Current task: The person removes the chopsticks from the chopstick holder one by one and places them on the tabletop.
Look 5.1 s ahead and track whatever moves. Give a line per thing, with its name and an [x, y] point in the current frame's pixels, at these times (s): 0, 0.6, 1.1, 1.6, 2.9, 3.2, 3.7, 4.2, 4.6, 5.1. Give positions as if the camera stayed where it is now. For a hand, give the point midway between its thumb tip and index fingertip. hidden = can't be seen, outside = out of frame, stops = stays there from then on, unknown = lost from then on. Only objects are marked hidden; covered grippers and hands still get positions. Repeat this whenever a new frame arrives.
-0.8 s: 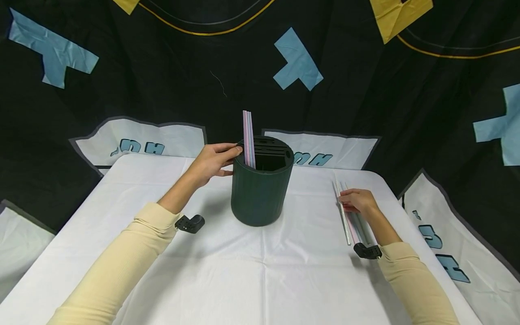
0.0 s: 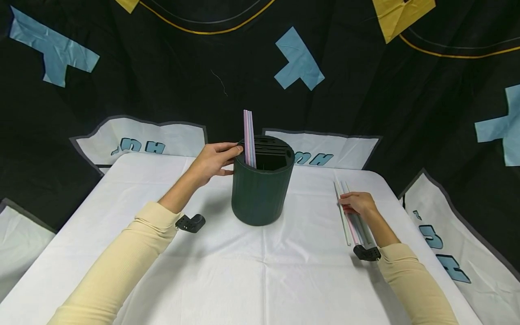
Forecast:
purple straw chopstick: [253, 139] [253, 139] [253, 139] [253, 139] [253, 139] [253, 139] [252, 140] [254, 140] [259, 140] [270, 135]
right hand: [341, 199] [341, 198] [334, 173] [312, 143] [258, 147] [256, 147] [254, 149] [256, 148] [261, 141] [273, 126]

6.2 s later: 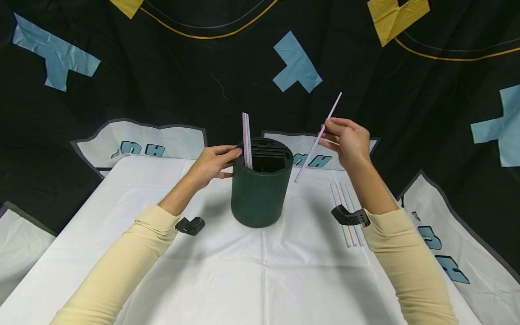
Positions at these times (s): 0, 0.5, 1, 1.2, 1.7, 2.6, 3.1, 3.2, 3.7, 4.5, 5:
purple straw chopstick: [318, 137] [327, 172] [329, 198] [331, 207] [334, 213] stops
right hand: [329, 120] [331, 155] [330, 181] [331, 187] [334, 195] [334, 199] [333, 198] [334, 198] [334, 187] [286, 143] [258, 147]

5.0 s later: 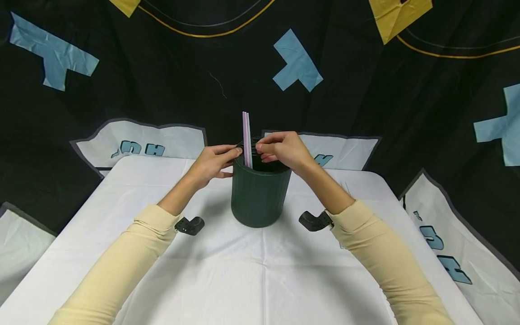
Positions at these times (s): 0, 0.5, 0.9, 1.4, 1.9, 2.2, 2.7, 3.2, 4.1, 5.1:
light blue straw chopstick: [249, 141] [249, 141] [250, 142] [264, 140] [284, 137] [300, 132] [333, 136] [332, 178] [329, 214] [329, 214]
right hand: [258, 147] [251, 148] [252, 148] [265, 141] [290, 130] [312, 118] [343, 120] [336, 161] [330, 194] [334, 186]

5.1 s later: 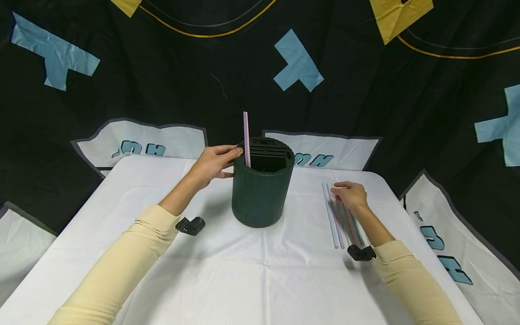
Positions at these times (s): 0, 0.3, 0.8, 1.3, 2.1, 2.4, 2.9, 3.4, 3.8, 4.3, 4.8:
pink straw chopstick: [248, 140] [248, 140] [248, 140] [248, 140] [249, 140] [256, 141] [271, 138] [294, 132] [311, 131] [319, 169] [327, 196]
right hand: [334, 186] [323, 168] [288, 145] [256, 145] [250, 148] [256, 143] [274, 133] [304, 118] [322, 115] [324, 150] [328, 179]

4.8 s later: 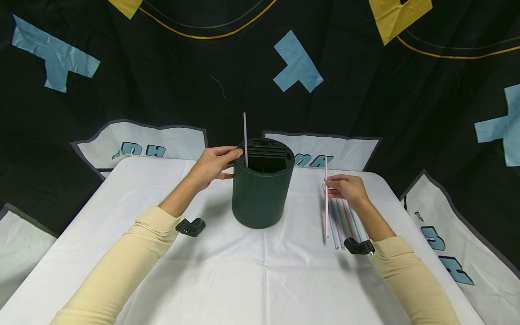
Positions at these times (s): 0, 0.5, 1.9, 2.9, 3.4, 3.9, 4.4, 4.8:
pink straw chopstick: [327, 197] [325, 214] stops
purple straw chopstick: [245, 140] [245, 140] [245, 140] [245, 140] [246, 140] [250, 141] [266, 138] [281, 134]
right hand: [328, 180] [325, 193] [323, 161] [254, 149] [247, 150] [250, 148] [266, 136] [284, 127]

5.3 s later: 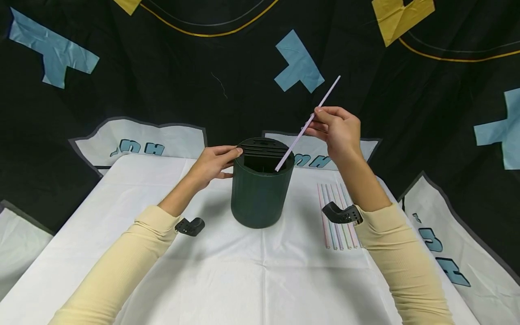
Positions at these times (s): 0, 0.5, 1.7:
purple straw chopstick: [308, 123] [319, 157] [318, 211]
right hand: [317, 110] [324, 141] [317, 194]

